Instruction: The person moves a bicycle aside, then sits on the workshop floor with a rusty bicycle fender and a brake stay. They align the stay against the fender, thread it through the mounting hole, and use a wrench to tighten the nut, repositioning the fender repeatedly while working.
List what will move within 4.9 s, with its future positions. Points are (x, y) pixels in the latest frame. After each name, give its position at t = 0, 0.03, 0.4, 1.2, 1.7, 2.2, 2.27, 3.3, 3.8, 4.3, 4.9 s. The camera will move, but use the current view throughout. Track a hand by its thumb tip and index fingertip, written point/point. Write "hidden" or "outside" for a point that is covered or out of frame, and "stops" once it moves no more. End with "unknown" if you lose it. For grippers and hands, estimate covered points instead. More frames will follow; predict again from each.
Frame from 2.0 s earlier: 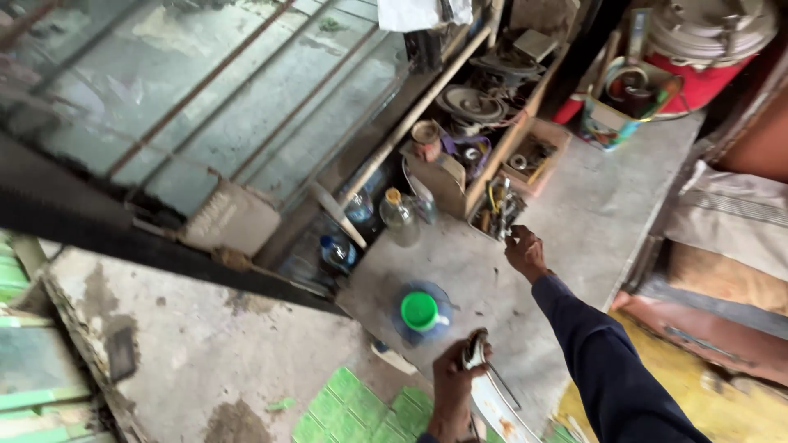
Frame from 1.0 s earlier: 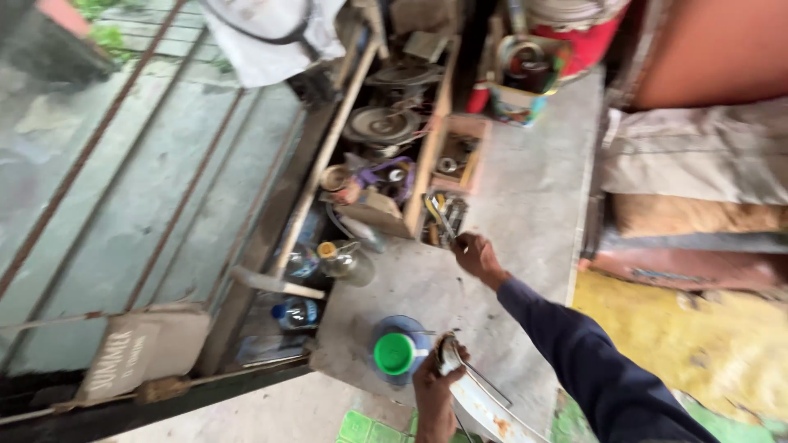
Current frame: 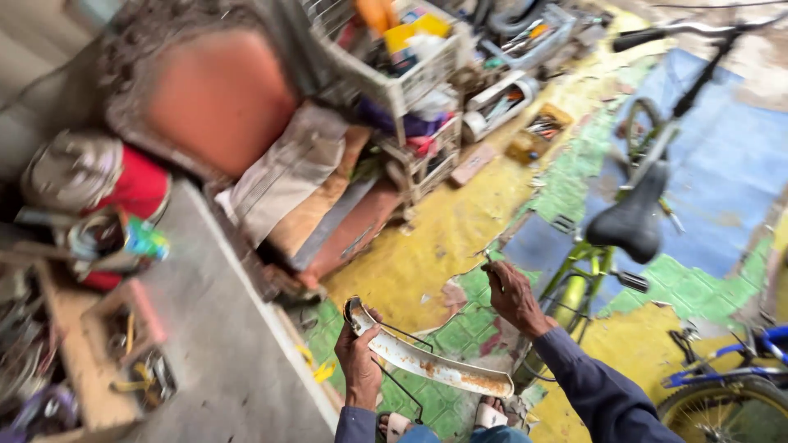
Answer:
rusty white bicycle fender with wire stay: (422, 363) (428, 359) (456, 311) (457, 221) (459, 227) (492, 213) (493, 214) (502, 169) (497, 166) (490, 163) (488, 162)
metal wrench: (495, 268) (503, 267) (538, 277) (522, 172) (529, 205) (545, 241) (546, 242) (503, 223) (487, 233) (509, 221) (503, 224)
left hand: (375, 326)/(363, 306) (381, 322)/(369, 301) (423, 266)/(418, 252) (486, 179)/(491, 170) (498, 217)/(502, 206) (512, 213)/(506, 215) (513, 223)/(505, 226) (510, 186)/(514, 183) (503, 181)/(508, 179) (492, 176)/(498, 171) (492, 176)/(497, 170)
right hand: (487, 274)/(488, 266) (497, 273)/(497, 264) (534, 282)/(530, 270) (507, 176)/(521, 169) (520, 201)/(518, 199) (551, 227)/(537, 241) (551, 229)/(536, 241) (529, 209)/(524, 212) (506, 214)/(497, 217) (506, 218)/(507, 218) (500, 216)/(501, 210)

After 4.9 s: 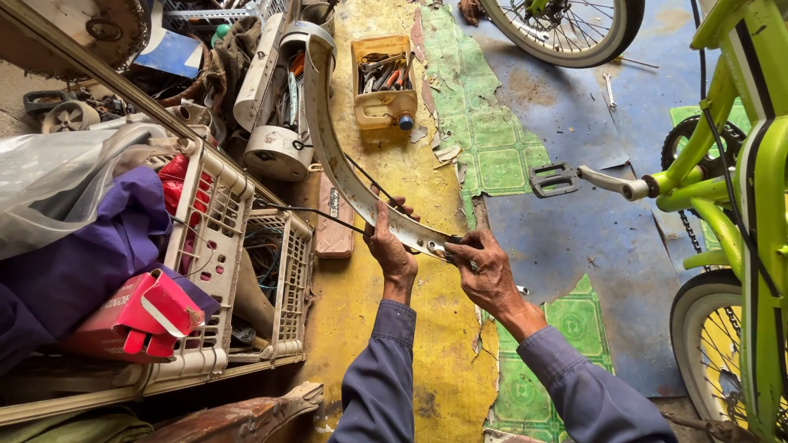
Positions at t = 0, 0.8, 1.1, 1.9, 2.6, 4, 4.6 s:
rusty white bicycle fender with wire stay: (348, 185) (338, 185) (332, 185) (315, 186) (305, 192) (420, 182) (334, 178)
metal wrench: (478, 268) (488, 242) (462, 214) (457, 248) (458, 249) (468, 256) (462, 243)
left hand: (378, 203)/(377, 185) (372, 205)/(374, 186) (367, 205)/(369, 186) (350, 206)/(351, 190) (347, 213)/(348, 194) (423, 211)/(446, 212) (362, 203)/(367, 184)
right hand: (457, 258)/(447, 245) (480, 218)/(476, 219) (480, 223)/(467, 222) (470, 256)/(462, 248) (474, 257)/(464, 249) (487, 247)/(475, 247) (473, 251)/(465, 242)

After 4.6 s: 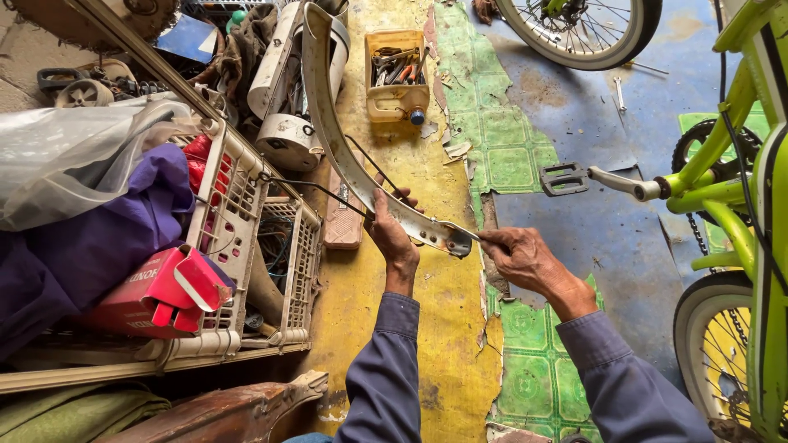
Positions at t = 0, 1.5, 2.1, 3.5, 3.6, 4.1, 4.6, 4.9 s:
rusty white bicycle fender with wire stay: (348, 166) (334, 178) (343, 164) (416, 167) (403, 167) (409, 148) (401, 147) (402, 146)
metal wrench: (474, 236) (458, 246) (467, 244) (481, 233) (483, 213) (454, 242) stops
left hand: (376, 192)/(381, 174) (370, 199)/(373, 181) (379, 195)/(386, 176) (421, 197)/(448, 200) (413, 194)/(436, 193) (419, 192)/(436, 188) stops
right hand: (485, 245)/(476, 236) (476, 257)/(462, 244) (494, 255)/(472, 240) (483, 247)/(488, 239) (473, 249)/(480, 244) (453, 258)/(468, 264) (460, 253)/(458, 247) (457, 253)/(462, 249)

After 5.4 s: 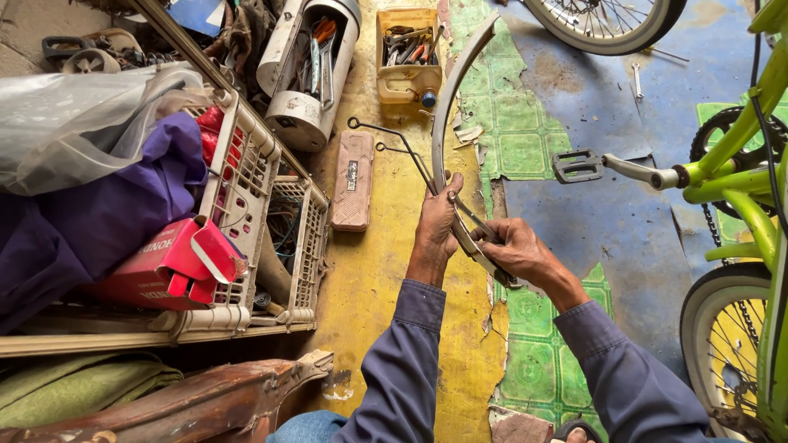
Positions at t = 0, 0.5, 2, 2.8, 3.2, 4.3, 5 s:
rusty white bicycle fender with wire stay: (438, 154) (437, 160) (430, 215) (428, 210) (438, 213) (440, 208) (434, 211)
metal wrench: (477, 220) (477, 220) (475, 270) (461, 281) (454, 287) (468, 276) (456, 291)
left hand: (456, 176)/(451, 175) (457, 179)/(450, 180) (432, 267)/(451, 270) (417, 264)/(441, 266) (422, 267)/(430, 274) (425, 266)/(439, 267) (422, 263)/(433, 268)
right hand: (478, 246)/(473, 246) (473, 243)/(475, 249) (483, 275)/(483, 272) (466, 282)/(461, 275) (458, 289)/(451, 284) (479, 280)/(469, 274) (460, 296)/(456, 307)

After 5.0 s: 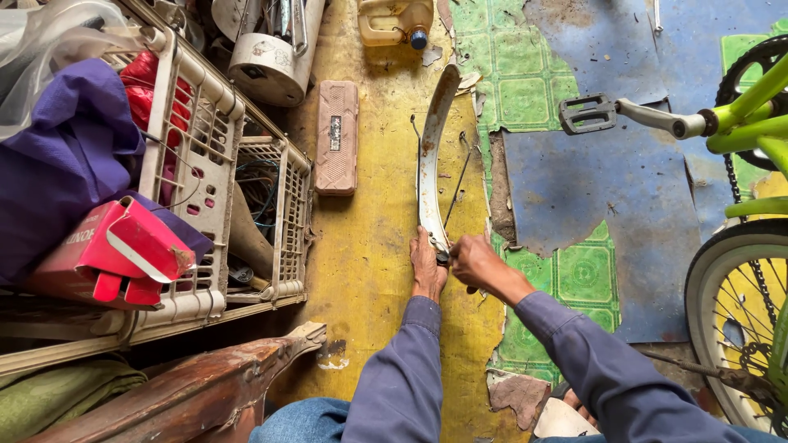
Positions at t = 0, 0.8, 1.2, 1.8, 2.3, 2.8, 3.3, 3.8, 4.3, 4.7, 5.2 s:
metal wrench: (452, 251) (459, 250) (472, 229) (448, 244) (475, 253) (455, 251) (454, 249) (453, 248) (460, 250) (458, 252) (479, 247)
left hand: (416, 223)/(427, 227) (420, 234)/(435, 232) (419, 231)/(437, 231) (421, 230)/(438, 227) (416, 235)/(429, 238) (421, 234)/(433, 242) (425, 232)/(436, 242) (424, 236)/(435, 241) (422, 235)/(435, 238) (424, 240)/(434, 241) (419, 237)/(444, 235)
right hand: (456, 257)/(452, 268) (474, 254)/(464, 250) (484, 230)/(477, 230) (434, 241)/(440, 237) (434, 247)/(438, 242) (434, 244)/(443, 243) (439, 243)/(444, 242) (443, 244)/(446, 242) (435, 247)/(446, 245) (438, 251)/(445, 248) (482, 247)/(489, 242)

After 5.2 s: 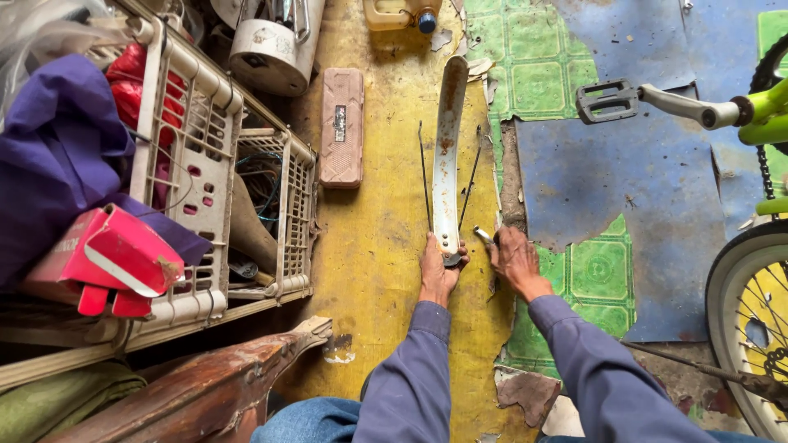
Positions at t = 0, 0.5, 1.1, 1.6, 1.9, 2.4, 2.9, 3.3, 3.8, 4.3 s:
metal wrench: (489, 240) (467, 241) (457, 254) (459, 254) (467, 248) (469, 239) (463, 263) (457, 274) (454, 274) (465, 248)
left hand: (427, 229)/(453, 227) (424, 227)/(432, 236) (422, 228)/(429, 237) (421, 229)/(430, 236) (422, 231)/(433, 238) (427, 230)/(443, 233) (421, 227)/(429, 236) (423, 228)/(428, 238) (423, 227)/(428, 239) (427, 232)/(437, 240)
right hand: (492, 240)/(499, 234) (470, 244)/(460, 236) (457, 250)/(450, 248) (462, 253)/(450, 249) (480, 250)/(459, 242) (481, 242)/(464, 235) (456, 258)/(451, 254) (447, 258)/(452, 267) (444, 255)/(446, 262) (478, 251)/(468, 247)

